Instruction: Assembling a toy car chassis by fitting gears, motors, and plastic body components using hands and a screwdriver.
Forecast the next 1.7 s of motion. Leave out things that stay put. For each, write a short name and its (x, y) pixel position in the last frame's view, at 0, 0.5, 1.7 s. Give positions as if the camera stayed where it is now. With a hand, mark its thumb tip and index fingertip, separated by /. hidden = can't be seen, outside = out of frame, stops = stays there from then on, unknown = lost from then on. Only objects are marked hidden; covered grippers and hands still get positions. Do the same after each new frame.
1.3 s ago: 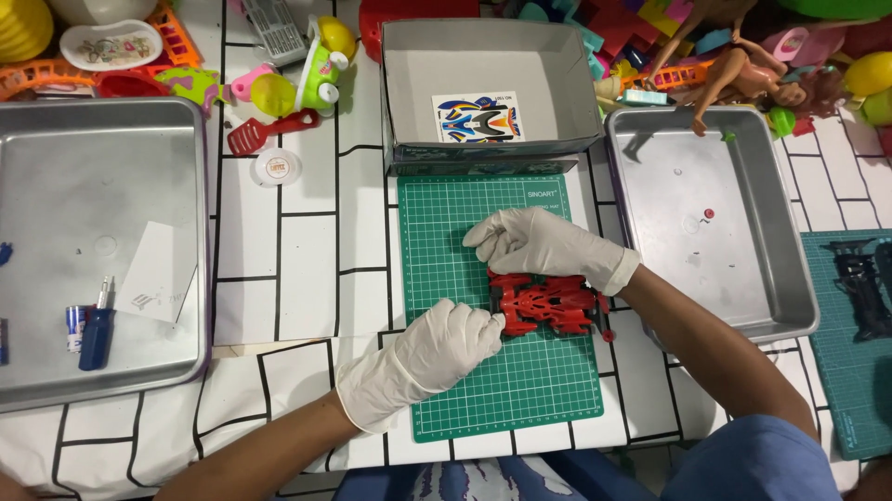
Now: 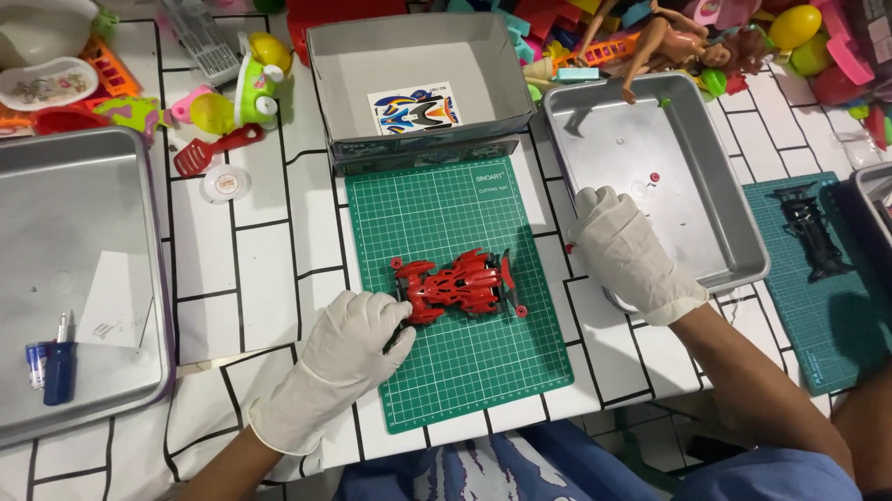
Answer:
small red roller: (569, 249) (544, 277) (504, 247)
left hand: (409, 329)/(403, 312) (402, 332)/(396, 312) (466, 329)/(461, 300)
right hand: (589, 236)/(591, 216) (549, 282)/(556, 272) (504, 251)/(498, 234)

